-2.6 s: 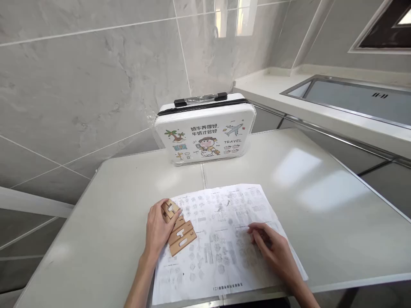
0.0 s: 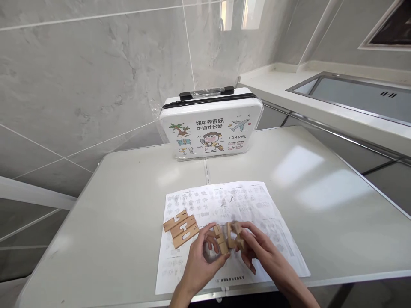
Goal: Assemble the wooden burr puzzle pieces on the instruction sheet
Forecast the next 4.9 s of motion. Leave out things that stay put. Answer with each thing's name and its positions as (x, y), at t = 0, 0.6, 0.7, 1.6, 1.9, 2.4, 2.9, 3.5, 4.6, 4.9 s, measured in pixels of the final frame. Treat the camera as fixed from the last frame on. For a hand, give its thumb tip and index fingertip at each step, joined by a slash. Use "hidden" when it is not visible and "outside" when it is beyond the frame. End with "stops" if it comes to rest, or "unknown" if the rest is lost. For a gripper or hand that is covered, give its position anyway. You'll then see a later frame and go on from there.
notched wooden block: (220, 240) (223, 245) (223, 244) (225, 247) (224, 246) (220, 242) (216, 236) (221, 233) (226, 248) (226, 249)
notched wooden block: (229, 235) (229, 235) (229, 235) (229, 235) (229, 235) (229, 235) (231, 233) (244, 229) (233, 253) (230, 255)
notched wooden block: (239, 237) (224, 242) (223, 242) (224, 250) (224, 249) (220, 246) (218, 242) (221, 243) (224, 246) (224, 246)
left hand: (228, 253)/(216, 224) (230, 258)/(220, 228) (230, 258)/(219, 228) (232, 264)/(223, 230) (231, 264)/(223, 230) (227, 256)/(215, 225) (223, 246)/(215, 222) (223, 240)/(217, 232) (221, 232)/(225, 233) (225, 238)/(226, 240)
right hand: (242, 229)/(232, 231) (229, 242)/(227, 238) (229, 244)/(226, 239) (233, 248)/(232, 241) (232, 248)/(231, 243) (235, 231)/(233, 225) (230, 227)/(230, 225) (252, 223)/(243, 224) (235, 253)/(228, 247) (236, 252)/(228, 244)

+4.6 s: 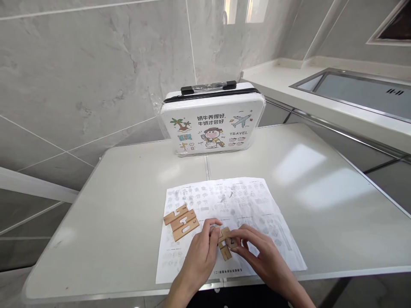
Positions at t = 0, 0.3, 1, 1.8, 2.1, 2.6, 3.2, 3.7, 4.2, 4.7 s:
notched wooden block: (223, 240) (223, 242) (230, 248) (241, 216) (261, 189) (260, 184) stops
notched wooden block: (230, 244) (228, 247) (231, 244) (242, 215) (261, 188) (260, 184) stops
notched wooden block: (222, 239) (222, 238) (225, 242) (239, 215) (259, 188) stops
flat wooden slat with side notch: (175, 214) (175, 214) (175, 214) (175, 214) (175, 214) (175, 214) (175, 214) (175, 214) (177, 213) (187, 214)
flat wooden slat with T-shaped notch: (183, 220) (183, 220) (183, 220) (183, 220) (183, 220) (183, 220) (183, 220) (183, 220) (183, 219) (193, 220)
flat wooden slat with oval slot: (186, 228) (186, 228) (186, 228) (186, 228) (186, 228) (186, 228) (186, 228) (186, 228) (186, 228) (196, 229)
left hand: (219, 225)/(223, 227) (223, 231)/(224, 233) (242, 275)/(232, 232) (225, 250)/(220, 224) (224, 250)/(227, 244) (226, 248)/(229, 243) (225, 246)/(228, 244) (197, 240)/(199, 235) (184, 235)/(171, 212) (192, 234)/(181, 213)
right hand: (233, 245)/(226, 240) (233, 245)/(226, 237) (239, 242)/(233, 235) (249, 213)/(254, 235) (267, 190)/(269, 206) (267, 183)/(268, 199) (253, 222)/(258, 238) stops

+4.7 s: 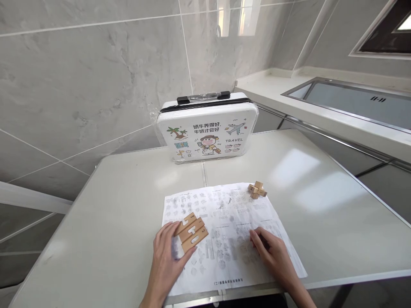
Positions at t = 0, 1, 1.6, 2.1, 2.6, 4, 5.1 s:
flat wooden slat with side notch: (185, 223) (203, 227) (199, 228) (209, 247) (211, 246) (215, 239) (195, 238)
flat wooden slat with T-shaped notch: (191, 229) (211, 234) stops
flat wooden slat with oval slot: (195, 240) (216, 248) (222, 258) (228, 234) (222, 229) (210, 239) (194, 243)
left hand: (191, 245)/(179, 222) (199, 231)/(196, 233) (190, 235)/(192, 239) (206, 246)/(207, 259) (209, 245)/(214, 255) (214, 247)/(222, 246) (194, 248)/(199, 264)
right hand: (251, 233)/(256, 248) (225, 250)/(218, 242) (230, 255)/(230, 256) (229, 241)/(226, 238) (233, 248)/(224, 225) (222, 259)/(212, 237) (229, 241)/(220, 226)

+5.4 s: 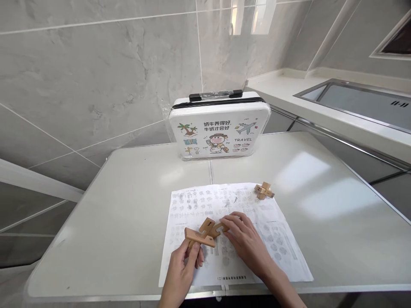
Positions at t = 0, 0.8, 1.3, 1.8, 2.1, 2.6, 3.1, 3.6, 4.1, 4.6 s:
flat wooden slat with side notch: (202, 233) (207, 234) (211, 241) (213, 240) (213, 240) (215, 239) (218, 237) (218, 234) (247, 203) (244, 185)
flat wooden slat with T-shaped notch: (217, 228) (225, 233) (214, 238) (215, 237) (216, 237) (215, 238) (218, 236) (220, 232) (248, 203) (244, 185)
flat wooden slat with oval slot: (200, 237) (207, 235) (218, 233) (220, 234) (219, 234) (218, 235) (219, 234) (218, 233) (247, 203) (244, 185)
left hand: (199, 242)/(203, 258) (207, 241)/(213, 239) (208, 247)/(210, 256) (211, 246)/(214, 249) (211, 247)/(214, 251) (209, 245)/(214, 249) (210, 246)/(215, 241) (211, 246)/(216, 242) (209, 243)/(213, 239) (208, 242)/(213, 240)
right hand: (228, 230)/(219, 221) (231, 243)/(226, 240) (215, 247)/(224, 249) (216, 246)/(227, 250) (217, 247)/(227, 251) (222, 248)/(230, 255) (224, 243)/(229, 255) (228, 240)/(231, 253) (251, 210)/(259, 221) (244, 186)/(250, 195)

